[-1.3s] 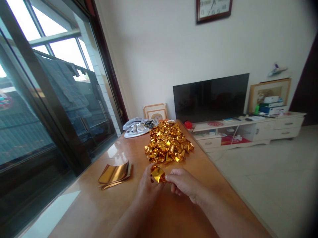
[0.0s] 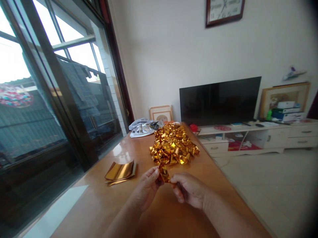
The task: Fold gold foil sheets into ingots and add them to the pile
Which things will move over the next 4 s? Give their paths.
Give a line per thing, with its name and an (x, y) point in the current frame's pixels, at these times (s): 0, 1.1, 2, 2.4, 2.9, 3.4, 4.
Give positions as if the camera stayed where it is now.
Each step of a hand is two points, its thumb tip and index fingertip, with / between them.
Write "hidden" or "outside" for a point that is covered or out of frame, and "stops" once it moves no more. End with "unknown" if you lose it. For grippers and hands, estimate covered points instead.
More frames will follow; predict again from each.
gold foil ingot: (163, 176) (166, 176) (168, 177) (168, 181) (170, 181) stops
left hand: (159, 171)/(164, 172) (162, 173)/(163, 171) (165, 178)/(167, 175) (163, 178)/(166, 177) (166, 180)/(168, 174) (164, 181)/(166, 184) (165, 181)/(164, 184)
right hand: (172, 181)/(174, 186) (175, 179)/(178, 184) (177, 180)/(176, 185) (175, 175)/(175, 178) (177, 176)/(177, 180) (177, 174)/(178, 178) (177, 173)/(178, 178)

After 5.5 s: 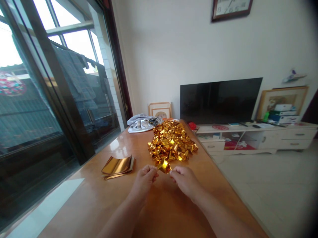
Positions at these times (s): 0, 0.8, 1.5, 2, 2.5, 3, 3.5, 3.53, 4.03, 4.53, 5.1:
gold foil ingot: (165, 168) (163, 166) (160, 168) (166, 168) (167, 170) (165, 168) (167, 168) (167, 168) (163, 169) (161, 170) (153, 162)
left hand: (159, 169)/(157, 176) (158, 167)/(159, 166) (155, 163)/(161, 175) (158, 166)/(165, 175) (161, 168)/(165, 178) (158, 166)/(163, 173) (162, 169)/(164, 178) (163, 170)/(163, 179) (159, 175)/(158, 182) (159, 175)/(157, 181) (151, 169)/(150, 174)
right hand: (171, 172)/(173, 180) (173, 170)/(173, 175) (172, 173)/(174, 179) (174, 170)/(174, 174) (174, 168)/(175, 173) (175, 166)/(176, 172) (178, 165)/(179, 170) (178, 165)/(178, 170) (176, 169)/(171, 166) (174, 176)/(164, 162) (174, 178)/(173, 181)

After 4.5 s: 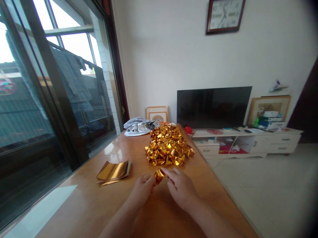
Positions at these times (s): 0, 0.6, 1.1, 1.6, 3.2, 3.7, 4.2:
gold foil ingot: (159, 176) (151, 167) (156, 167) (153, 158) (151, 149) stops
left hand: (157, 180)/(155, 187) (149, 174)/(147, 180) (154, 175)/(152, 179) (150, 162)/(150, 167) (156, 150)/(154, 150) (156, 150)/(154, 151) unknown
right hand: (171, 181)/(162, 168) (171, 183)/(170, 186) (171, 186)/(169, 187) (174, 192)/(171, 188) (170, 188)/(168, 189) stops

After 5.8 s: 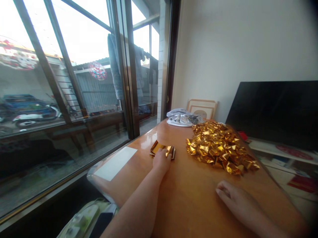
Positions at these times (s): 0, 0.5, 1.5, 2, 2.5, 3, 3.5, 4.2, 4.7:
gold foil sheet with white back: (162, 149) (162, 149) (162, 148) (163, 146) (183, 148) (201, 168) (204, 182) (213, 188) (215, 183)
left hand: (170, 155)/(169, 153) (167, 152)/(167, 156) (167, 151)/(165, 155) (163, 150)/(163, 151) (175, 147)/(173, 148) (188, 158)/(186, 161) (193, 164)/(189, 163) (200, 173)/(197, 173) (208, 207)/(205, 190)
right hand: (219, 191)/(221, 196) (219, 190)/(220, 195) (219, 191)/(221, 194) (219, 191)/(220, 194) (219, 185)/(218, 190) (214, 181)/(210, 168) (213, 188)/(207, 171) (219, 193)/(213, 189) (222, 190)/(216, 187)

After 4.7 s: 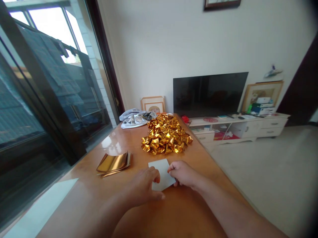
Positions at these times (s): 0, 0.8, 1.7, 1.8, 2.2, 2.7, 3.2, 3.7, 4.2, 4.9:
left hand: (162, 199)/(158, 184) (157, 188)/(158, 188) (157, 186)/(158, 190) (157, 187)/(157, 190) (152, 185)/(154, 189) (149, 183)/(149, 190) (151, 183)/(148, 190) (150, 182)/(147, 189) (150, 183)/(147, 188) (153, 184)/(166, 183)
right hand: (172, 175)/(168, 175) (170, 173)/(167, 174) (170, 185)/(169, 187) (170, 184)/(169, 187) (170, 180)/(171, 184) (169, 178)/(172, 181) (169, 178)/(173, 180) (170, 178)/(173, 180) (171, 178)/(173, 180) (170, 179)/(174, 178)

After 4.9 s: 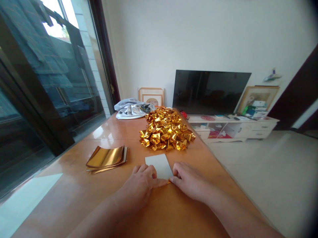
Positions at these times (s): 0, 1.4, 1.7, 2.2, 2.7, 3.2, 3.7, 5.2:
gold foil sheet with white back: (159, 169) (159, 168) (160, 169) (158, 171) (157, 172) (158, 171) (158, 170) (150, 155)
left hand: (154, 185)/(169, 184) (153, 185)/(170, 184) (154, 186)/(168, 186) (145, 188)/(154, 194) (139, 191)/(146, 199) (140, 191)/(147, 195) (147, 189)/(150, 191) (150, 170)/(151, 171)
right hand: (173, 178)/(177, 177) (182, 187)/(177, 189) (183, 192)/(177, 194) (183, 194)/(173, 191) (182, 194)/(174, 195) (184, 189)/(183, 196) (176, 182)/(172, 182) (173, 169)/(174, 174)

